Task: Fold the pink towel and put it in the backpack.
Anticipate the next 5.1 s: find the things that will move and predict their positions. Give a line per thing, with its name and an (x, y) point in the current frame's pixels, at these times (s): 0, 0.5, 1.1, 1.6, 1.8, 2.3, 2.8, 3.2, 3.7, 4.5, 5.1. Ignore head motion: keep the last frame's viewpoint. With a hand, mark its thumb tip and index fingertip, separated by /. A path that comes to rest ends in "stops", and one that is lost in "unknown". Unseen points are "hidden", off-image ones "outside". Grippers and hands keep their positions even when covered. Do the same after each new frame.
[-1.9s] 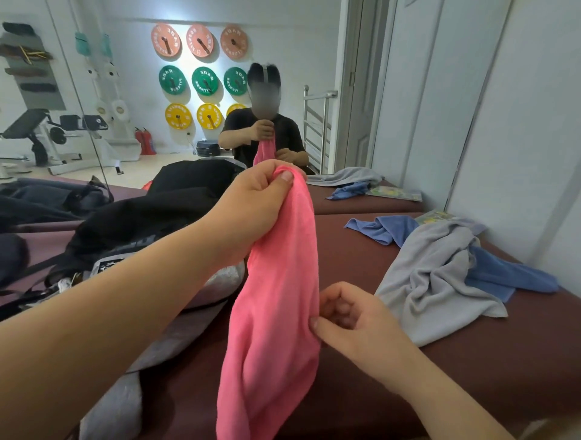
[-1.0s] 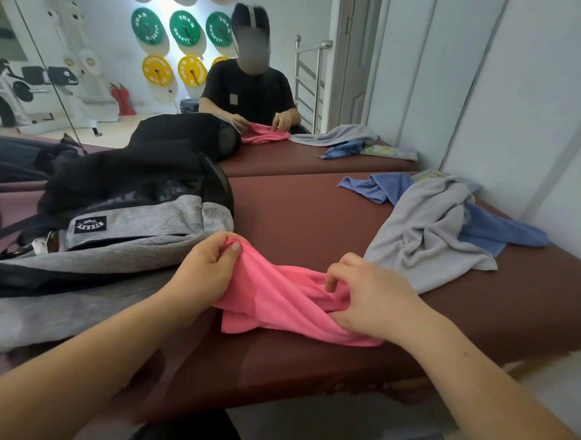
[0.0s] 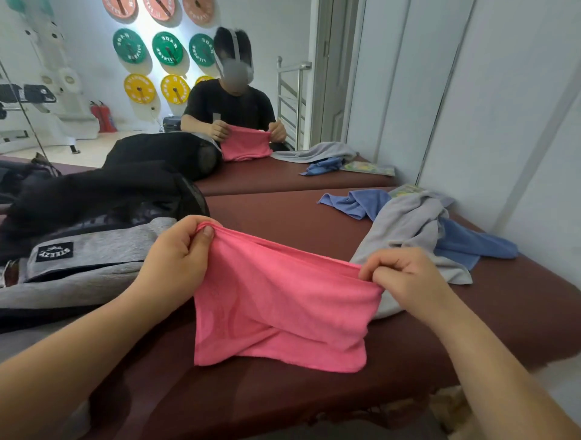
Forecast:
pink towel: (281, 304) (286, 254) (292, 264) (295, 321) (292, 311) (286, 321) (308, 295) (298, 292) (292, 300) (268, 304) (269, 313)
left hand: (206, 227)/(220, 229) (213, 156)/(221, 161) (209, 273)/(218, 283) (213, 296)/(214, 310) (212, 289)/(209, 300) (222, 312)/(211, 308) (266, 316)/(274, 291) (232, 277)/(238, 285) (308, 365)/(296, 363) (249, 344)/(250, 345) (245, 346)/(250, 341)
right hand: (375, 278)/(361, 285) (375, 185)/(383, 166) (393, 289)/(390, 277) (375, 267)/(372, 271) (344, 246)/(343, 248) (327, 279)/(336, 278) (358, 266)/(355, 265) (362, 297)/(366, 296) (340, 298)/(343, 300) (284, 385)/(284, 339) (303, 334)/(304, 339)

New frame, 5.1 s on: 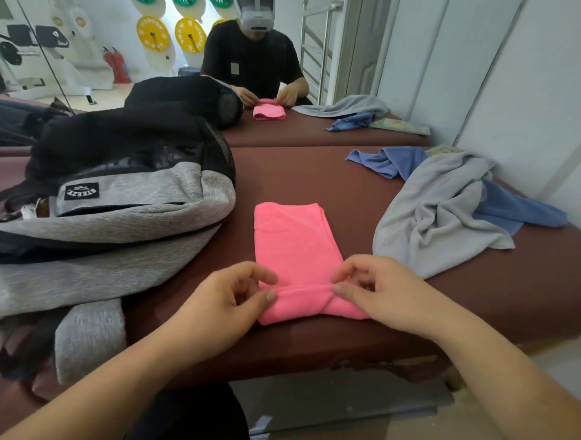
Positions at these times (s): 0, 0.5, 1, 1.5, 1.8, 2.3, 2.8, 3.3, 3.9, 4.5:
pink towel: (298, 263) (298, 262) (294, 258) (292, 252) (288, 256) (288, 246) (291, 258) (289, 270) (292, 261) (290, 267)
left hand: (273, 293)/(279, 288) (295, 322)/(288, 315) (275, 285)/(274, 280) (280, 288)/(288, 280) (277, 272)/(278, 267) (281, 275)/(283, 265) (290, 284)/(278, 277) (275, 267)/(270, 267) (281, 263)/(274, 260) (282, 283)/(264, 279)
right hand: (332, 286)/(334, 291) (323, 297)/(323, 298) (326, 276)/(331, 281) (312, 295)/(320, 280) (321, 269)/(329, 275) (308, 264)/(319, 258) (312, 246)/(333, 256) (311, 250)/(321, 254) (308, 255)/(311, 228) (297, 249)/(309, 237)

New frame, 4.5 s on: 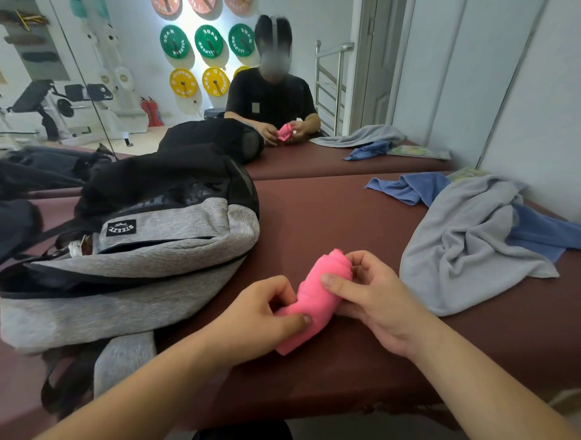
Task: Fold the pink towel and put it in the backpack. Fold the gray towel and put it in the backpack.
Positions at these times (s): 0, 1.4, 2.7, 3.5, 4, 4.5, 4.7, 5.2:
pink towel: (315, 299) (114, 246) (161, 254) stops
gray towel: (469, 243) (469, 243) (469, 243) (469, 243) (479, 248) (389, 257) (373, 258) (395, 274)
black and gray backpack: (141, 240) (126, 247) (143, 255) (197, 234) stops
left hand: (307, 316)/(290, 313) (110, 238)/(96, 250) (147, 250)/(157, 250) (382, 269)/(383, 262) (429, 284)/(429, 286) (373, 312)/(366, 298) (407, 359)/(405, 334) (386, 262)/(382, 243)
right hand: (322, 282)/(333, 269) (197, 148)/(204, 151) (186, 224)/(181, 212) (446, 232)/(441, 244) (504, 250)/(500, 232) (425, 266)/(417, 254) (428, 276)/(411, 266) (365, 265)/(386, 292)

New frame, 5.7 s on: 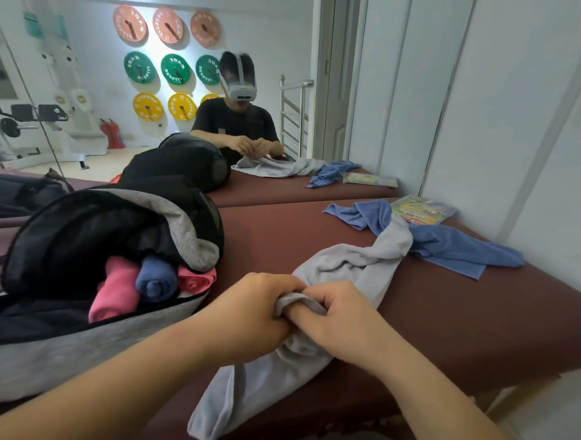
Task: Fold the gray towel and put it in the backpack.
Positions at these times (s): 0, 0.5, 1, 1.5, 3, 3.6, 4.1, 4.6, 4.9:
gray towel: (313, 313) (251, 263) (312, 293) (299, 296) (292, 301) (298, 297) (262, 313) (263, 305) (261, 295)
left hand: (292, 323)/(313, 304) (174, 192)/(196, 177) (260, 271)/(254, 292) (293, 308)/(292, 314) (286, 325)/(293, 322) (277, 278)/(285, 283) (274, 149)/(286, 151) (247, 165)/(260, 168) (202, 160)/(213, 158)
right hand: (286, 308)/(313, 332) (378, 285)/(370, 279) (356, 313)/(384, 317) (300, 302)/(296, 306) (285, 331)/(298, 324) (304, 293)/(292, 266) (298, 267)/(283, 262) (276, 312)/(277, 297) (303, 286)/(320, 286)

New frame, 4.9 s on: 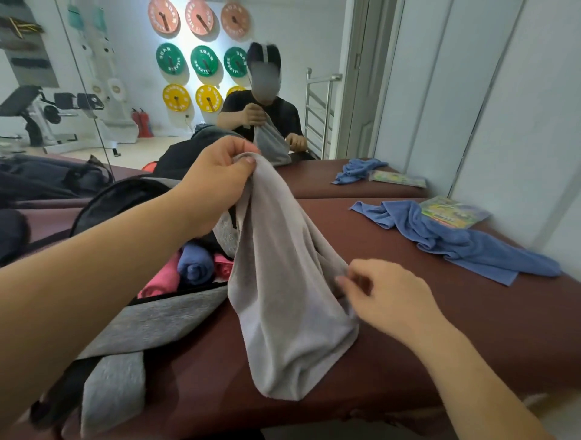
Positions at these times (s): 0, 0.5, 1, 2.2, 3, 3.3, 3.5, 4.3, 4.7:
gray towel: (286, 286) (332, 263) (338, 212) (353, 318) (345, 312) (348, 302) (347, 307) (342, 291) (347, 296)
left hand: (249, 155)/(260, 154) (250, 168)/(259, 168) (262, 155)/(276, 155) (266, 302)/(275, 312) (295, 299)/(301, 290) (301, 279)/(293, 266) (282, 278)/(279, 268) (276, 247)/(278, 222) (342, 362)/(343, 346)
right hand: (337, 279)/(352, 281) (439, 170)/(454, 187) (463, 146)/(456, 138) (444, 314)/(447, 317) (390, 279)/(397, 285) (403, 263)/(406, 270) (401, 269)/(403, 269) (392, 292)/(402, 295) (384, 320)/(397, 320)

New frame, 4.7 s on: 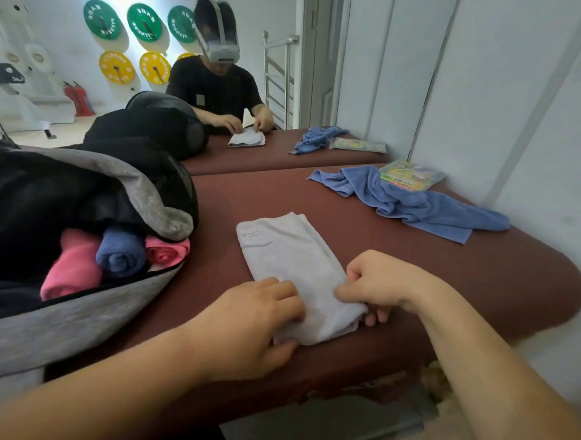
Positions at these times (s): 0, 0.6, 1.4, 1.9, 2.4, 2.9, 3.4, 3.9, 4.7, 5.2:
gray towel: (298, 272) (282, 262) (284, 274) (283, 277) (280, 276) (279, 281) (277, 282) (279, 277) (265, 287) (149, 247)
left hand: (293, 346)/(294, 328) (243, 305)/(262, 287) (253, 298)/(249, 296) (248, 296)/(258, 297) (261, 320)/(264, 302) (257, 288)/(249, 285) (252, 288)/(254, 284) (258, 299)/(254, 268) (258, 293)/(253, 290) (141, 264)/(128, 256)
right hand: (340, 293)/(353, 292) (281, 339)/(292, 307) (305, 294)/(317, 299) (301, 297)/(339, 308) (290, 291)/(310, 292) (297, 271)/(318, 283) (299, 276)/(312, 279) (299, 248)/(316, 256) (277, 261)/(284, 250) (183, 204)/(187, 201)

